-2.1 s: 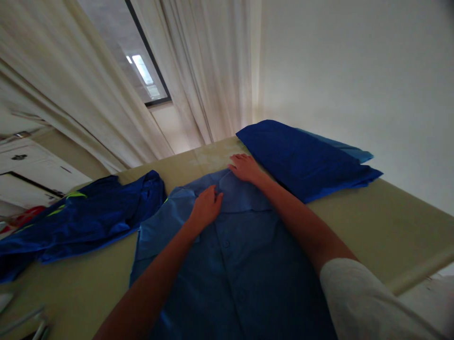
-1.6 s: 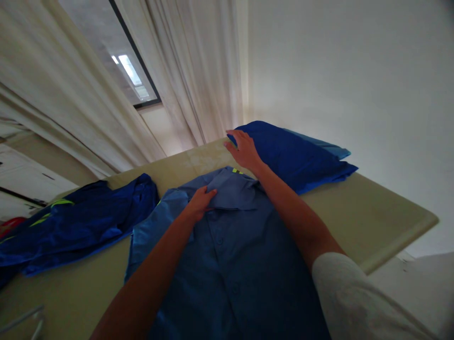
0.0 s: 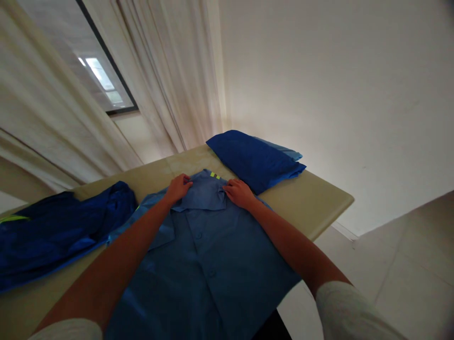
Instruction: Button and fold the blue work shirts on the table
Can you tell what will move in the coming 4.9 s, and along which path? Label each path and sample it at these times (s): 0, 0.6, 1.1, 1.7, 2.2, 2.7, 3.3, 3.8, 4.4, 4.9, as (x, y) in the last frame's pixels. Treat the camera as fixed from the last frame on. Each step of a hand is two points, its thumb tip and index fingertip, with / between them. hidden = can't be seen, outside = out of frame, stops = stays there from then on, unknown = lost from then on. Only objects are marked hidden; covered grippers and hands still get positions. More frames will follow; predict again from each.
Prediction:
light blue work shirt: (204, 247) (199, 264) (197, 265) (180, 288) (178, 233) (193, 286) (196, 280) (203, 290) (285, 207) (255, 158)
left hand: (192, 184)/(190, 180) (169, 333)/(172, 292) outside outside (82, 284)/(76, 280) outside/(62, 317) (122, 281)/(120, 267) (154, 273)/(160, 255) (241, 203)/(249, 201) (224, 227)/(229, 225)
right hand: (226, 191)/(224, 190) (233, 215)/(225, 211) (303, 271)/(286, 252) (317, 232)/(299, 213) (242, 194)/(247, 186) (275, 244)/(269, 221) (227, 216)/(225, 206) (226, 244)/(221, 229) (285, 143)/(274, 142) (201, 192)/(196, 187)

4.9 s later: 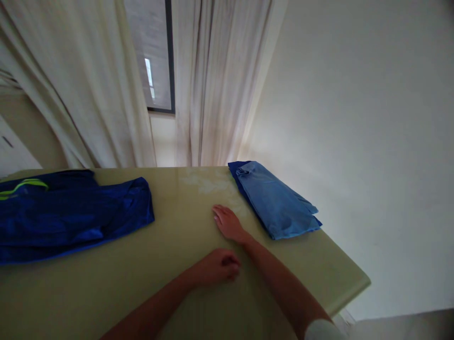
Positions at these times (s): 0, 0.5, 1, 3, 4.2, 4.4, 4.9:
dark blue shirt with reflective stripes: (71, 212) outside (145, 258) (129, 293) outside hidden (125, 339)
left hand: (237, 268)/(240, 266) (143, 214)/(142, 216) (182, 243)/(180, 217) (153, 265)/(147, 237) (191, 248)/(212, 237) (129, 189)/(119, 172) (170, 230)/(169, 212)
right hand: (215, 216)/(212, 209) (216, 217)/(214, 210) (227, 207)/(227, 202) (238, 209)/(229, 213) (273, 291)/(266, 278) (283, 287)/(280, 274) (276, 322)/(254, 302)

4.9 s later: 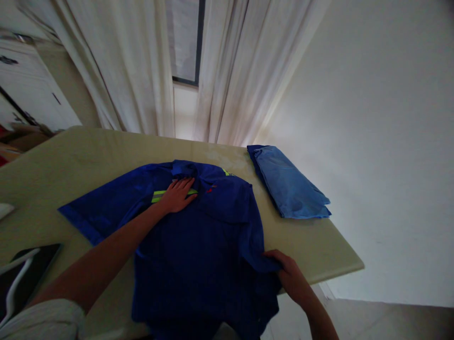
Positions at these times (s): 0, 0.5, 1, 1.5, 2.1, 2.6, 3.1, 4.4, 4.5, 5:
dark blue shirt with reflective stripes: (199, 241) (193, 240) (197, 241) (197, 244) (198, 241) (201, 236) (201, 227) (209, 222) stops
left hand: (196, 194)/(194, 179) (194, 185)/(194, 175) (193, 185)/(192, 174) (192, 185)/(192, 175) (193, 186)/(192, 176) (193, 183)/(192, 175) (207, 158)/(208, 154) (219, 148)/(216, 146) (218, 154)/(215, 146) (214, 158)/(215, 152)
right hand: (278, 272)/(261, 257) (222, 223)/(225, 207) (302, 170)/(306, 165) (220, 182)/(221, 182) (204, 178)/(216, 160) (221, 184)/(222, 176) (220, 185)/(221, 175) stops

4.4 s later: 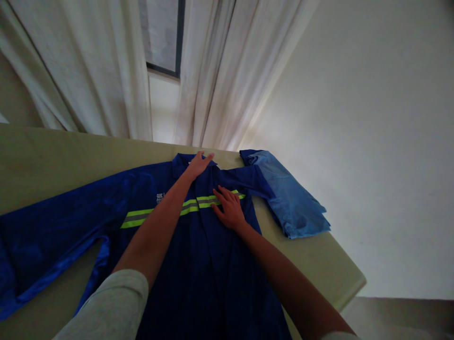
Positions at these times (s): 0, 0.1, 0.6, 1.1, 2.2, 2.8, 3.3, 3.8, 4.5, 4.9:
dark blue shirt with reflective stripes: (202, 255) (202, 256) (199, 256) (198, 257) (197, 255) (200, 247) (200, 243) (199, 244) (198, 247) (199, 269)
left hand: (210, 156)/(207, 152) (209, 162)/(205, 152) (204, 167)/(204, 160) (205, 161)/(209, 153) (199, 157)/(201, 151) (197, 167)/(202, 151) (204, 165)/(200, 150) (199, 169)/(204, 157) (198, 167)/(195, 166) (204, 181)/(205, 177)
right hand: (212, 205)/(212, 190) (212, 205)/(213, 189) (212, 204)/(213, 189) (213, 203)/(214, 191) (216, 202)/(216, 195) (254, 178)/(264, 175) (274, 168)/(275, 168) (278, 156)/(278, 156) (253, 229)/(248, 216) outside/(226, 295)

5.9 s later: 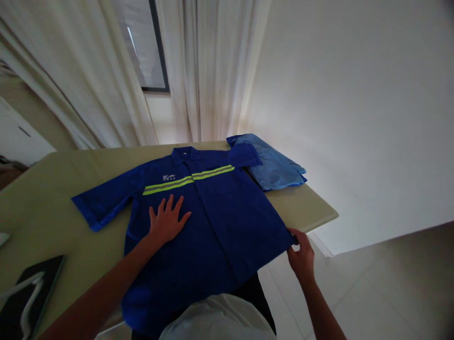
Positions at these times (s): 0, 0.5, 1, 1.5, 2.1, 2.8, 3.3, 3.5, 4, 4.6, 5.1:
dark blue shirt with reflective stripes: (202, 227) (197, 227) (201, 222) (200, 219) (200, 220) (200, 219) (200, 221) (200, 218) (196, 214) (195, 212) (194, 198)
left hand: (188, 212)/(182, 198) (176, 211)/(175, 196) (195, 185)/(200, 182) (199, 183)/(202, 187) (197, 188)/(198, 187) (197, 186)/(196, 185) (197, 188)/(201, 184) (199, 183)/(202, 179) (197, 189)/(195, 193) (193, 187)/(195, 192) (196, 186)/(199, 181)
right hand: (288, 240)/(287, 230) (281, 260)/(280, 245) (221, 207)/(220, 201) (200, 193)/(202, 191) (199, 195)/(199, 192) (199, 190)/(198, 193) (204, 186)/(201, 187) (205, 188)/(199, 186) (197, 204)/(197, 202) (195, 200)/(199, 201) (192, 215)/(195, 212)

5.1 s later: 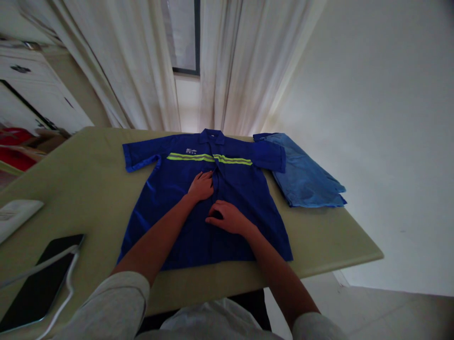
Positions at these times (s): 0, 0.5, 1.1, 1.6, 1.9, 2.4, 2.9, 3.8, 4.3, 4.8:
dark blue shirt with reflective stripes: (211, 198) (211, 197) (210, 195) (209, 195) (209, 196) (209, 198) (208, 210) (207, 220) (213, 209) (213, 202)
left hand: (214, 184)/(218, 180) (220, 207)/(215, 214) (217, 205)/(214, 212) (220, 213)/(218, 216) (224, 231)/(227, 218) (220, 225)/(224, 217) (227, 239)/(233, 229) (223, 285)/(240, 279) (207, 155)/(209, 154) (207, 140)/(203, 138)
right hand: (208, 219)/(211, 216) (219, 215)/(223, 216) (216, 219)/(215, 220) (224, 210)/(222, 208) (242, 191)/(240, 193) (215, 213)/(216, 208) (215, 221)/(221, 222) (197, 200)/(202, 183) (182, 222)/(185, 199) (186, 219)/(189, 197)

